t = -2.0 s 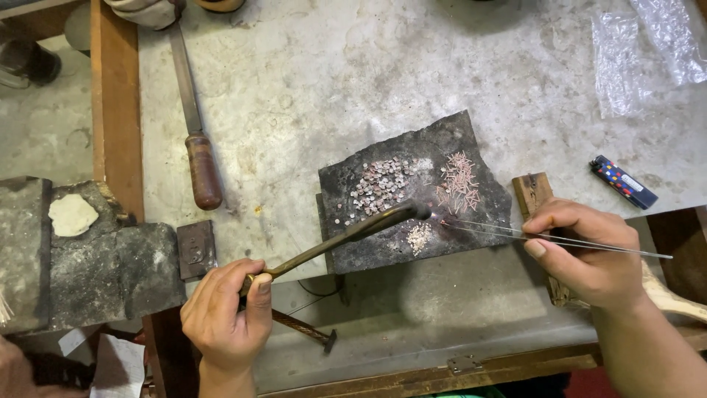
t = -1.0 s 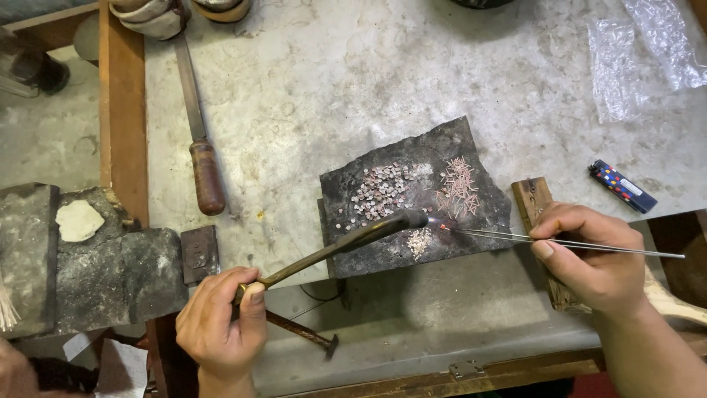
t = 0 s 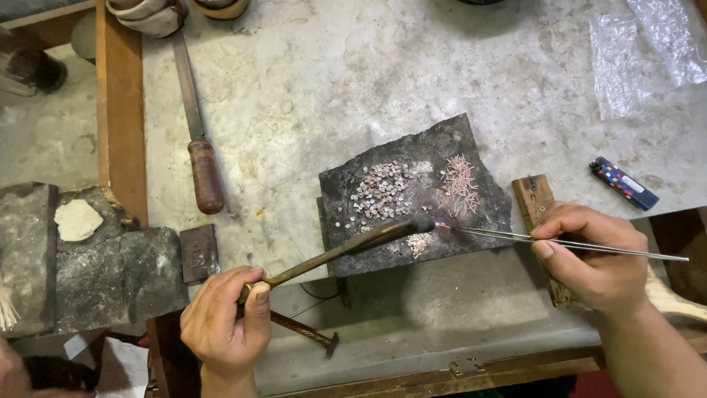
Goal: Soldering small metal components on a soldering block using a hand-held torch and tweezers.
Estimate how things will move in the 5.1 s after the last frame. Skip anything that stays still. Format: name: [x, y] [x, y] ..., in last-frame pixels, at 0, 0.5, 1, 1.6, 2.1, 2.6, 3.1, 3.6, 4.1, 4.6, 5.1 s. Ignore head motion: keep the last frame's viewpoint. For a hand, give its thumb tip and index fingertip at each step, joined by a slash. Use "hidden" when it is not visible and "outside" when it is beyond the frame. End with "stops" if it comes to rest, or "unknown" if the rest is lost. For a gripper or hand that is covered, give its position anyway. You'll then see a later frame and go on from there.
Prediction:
brass gas torch: [327, 256] [331, 256] [326, 262] [334, 263] [337, 261] [341, 259] [328, 254] [327, 253] [338, 258] stops
left hand: [261, 289]/[259, 274] [267, 289]/[265, 274] [256, 292]/[253, 277] [267, 292]/[262, 277] [272, 290]/[266, 275] [284, 289]/[276, 274] [264, 290]/[260, 275] [263, 291]/[259, 276] [277, 291]/[271, 275] stops

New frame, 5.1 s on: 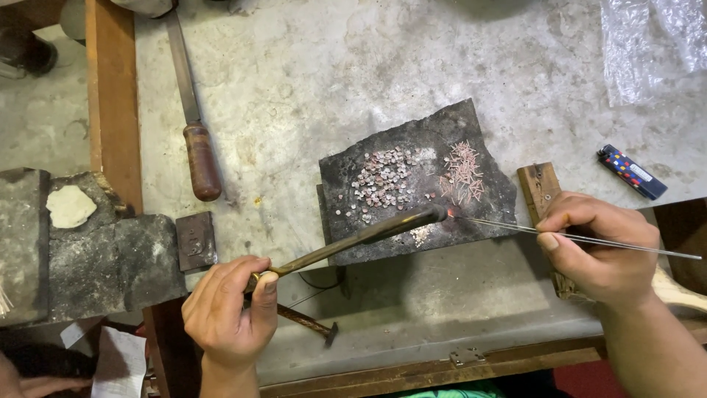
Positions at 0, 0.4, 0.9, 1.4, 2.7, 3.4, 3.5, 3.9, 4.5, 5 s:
left hand: [271, 280]/[265, 264] [268, 279]/[262, 263] [265, 281]/[261, 265] [261, 281]/[257, 265] [253, 280]/[250, 265] [262, 280]/[260, 266] [265, 279]/[262, 266] [277, 281]/[270, 266] [284, 279]/[278, 264] [289, 280]/[280, 263]

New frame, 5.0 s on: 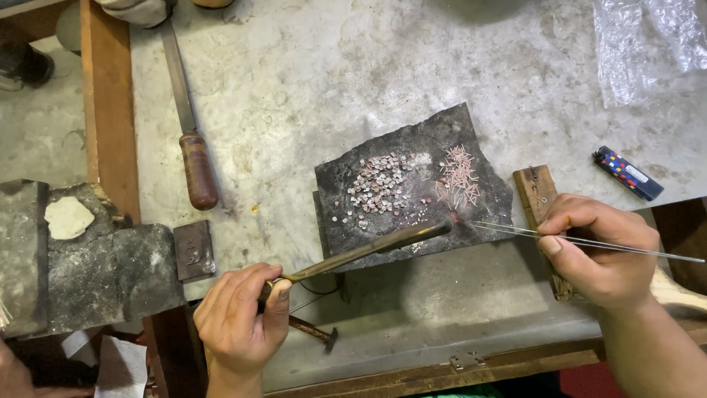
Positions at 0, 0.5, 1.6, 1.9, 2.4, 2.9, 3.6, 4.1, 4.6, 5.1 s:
brass gas torch: [346, 256] [348, 256] [297, 232] [299, 232] [298, 231] [300, 231] [302, 231] [305, 228] [314, 227] [312, 229]
long steel tweezers: [588, 243] [589, 244] [586, 242] [585, 242] [586, 269] [594, 304] [600, 303] [586, 281] [589, 273] [582, 276]
small metal stud: [448, 220] [448, 220] [448, 220] [448, 220] [456, 220] [468, 228] [469, 238] hidden hidden hidden
left hand: [286, 289]/[276, 271] [289, 289]/[281, 270] [226, 284]/[225, 268] [227, 284]/[226, 270] [227, 283]/[227, 269] [231, 281]/[229, 268] [233, 279]/[232, 268] [237, 280]/[236, 267] [252, 277]/[247, 264] [246, 279]/[243, 265]
right hand: [543, 237]/[547, 233] [544, 237]/[547, 233] [542, 237]/[546, 233] [543, 236]/[546, 236] [555, 258]/[560, 256] [570, 292]/[575, 283] [575, 297]/[576, 289] [537, 269]/[546, 265] [547, 264]/[547, 261] [546, 269]/[548, 262]

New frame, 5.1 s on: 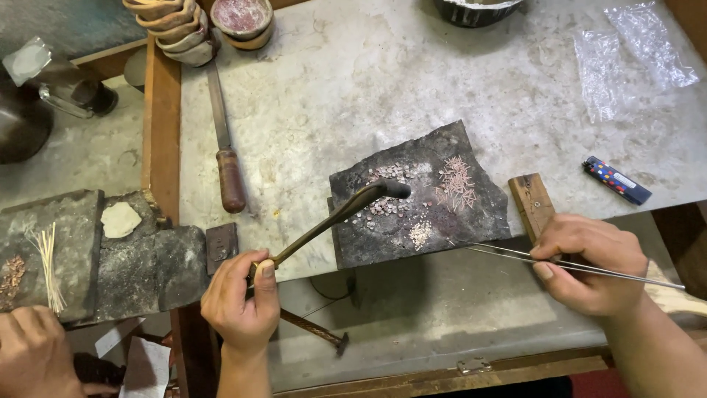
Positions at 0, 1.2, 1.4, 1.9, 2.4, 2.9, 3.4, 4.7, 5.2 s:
brass gas torch: [325, 226] [328, 206] [325, 216] [318, 218] [322, 222] [326, 224] [332, 228] [331, 231] [348, 238]
long steel tweezers: [568, 265] [560, 234] [562, 236] [536, 229] [536, 229] [550, 252] [556, 263] [535, 261] [547, 263]
left hand: [267, 265]/[264, 256] [270, 244]/[263, 238] [269, 254]/[263, 248] [259, 254]/[256, 248] [263, 253]/[260, 249] [265, 257]/[262, 251] [274, 256]/[270, 251] [271, 261]/[268, 253] [291, 259]/[285, 253]
right hand: [534, 260]/[537, 255] [535, 234]/[537, 224] [535, 234]/[536, 223] [512, 234]/[515, 219] [506, 230]/[507, 220] [523, 250]/[530, 239] [527, 256]/[532, 254] [505, 259]/[511, 250] [525, 261]/[530, 251]

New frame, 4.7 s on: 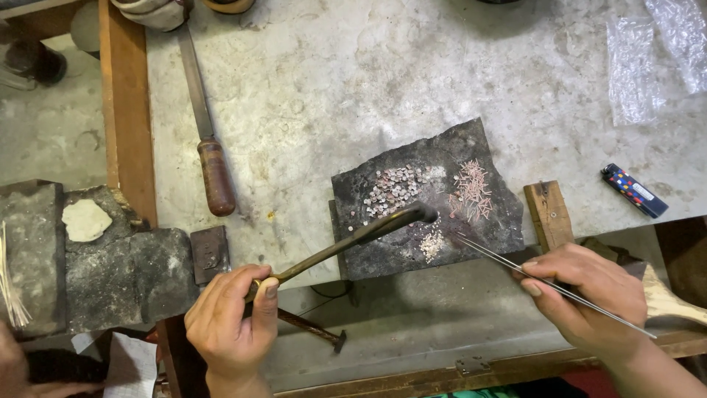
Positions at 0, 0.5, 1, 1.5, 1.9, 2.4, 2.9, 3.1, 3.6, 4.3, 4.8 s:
brass gas torch: [337, 247] [356, 255] [361, 256] [362, 254] [362, 254] [362, 254] [364, 254] [364, 256] [363, 255] [354, 247] [336, 234]
long steel tweezers: [555, 285] [564, 284] [576, 284] [584, 285] [578, 283] [567, 280] [569, 280] [577, 282] [580, 281] [587, 278] [566, 252]
left hand: [272, 285]/[266, 271] [295, 282]/[286, 271] [301, 284]/[292, 272] [303, 283]/[294, 269] [304, 283]/[294, 268] [303, 282]/[294, 269] [306, 282]/[297, 269] [306, 282]/[296, 269] [305, 282]/[296, 269] [293, 281]/[285, 268] [273, 276]/[267, 265]
right hand: [523, 280]/[529, 271] [540, 279]/[546, 269] [547, 278]/[553, 269] [553, 278]/[557, 264] [547, 275]/[554, 263] [540, 277]/[548, 261] [542, 277]/[551, 265] [549, 276]/[554, 265] [551, 274]/[555, 263] [558, 273]/[560, 260] [544, 253]/[547, 238]

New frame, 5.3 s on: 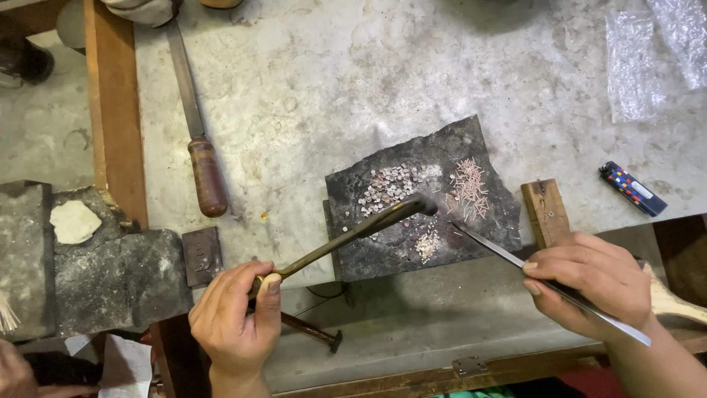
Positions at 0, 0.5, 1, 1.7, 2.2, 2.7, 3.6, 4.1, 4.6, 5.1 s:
brass gas torch: [338, 241] [338, 246] [335, 248] [336, 249] [338, 249] [340, 250] [345, 254] stops
long steel tweezers: [550, 281] [562, 270] [561, 267] [561, 268] [557, 268] [568, 269] stops
right hand: [525, 277]/[532, 268] [535, 270]/[541, 254] [539, 267]/[541, 248] [538, 266]/[542, 251] [535, 266]/[539, 251] [549, 267]/[549, 251] stops

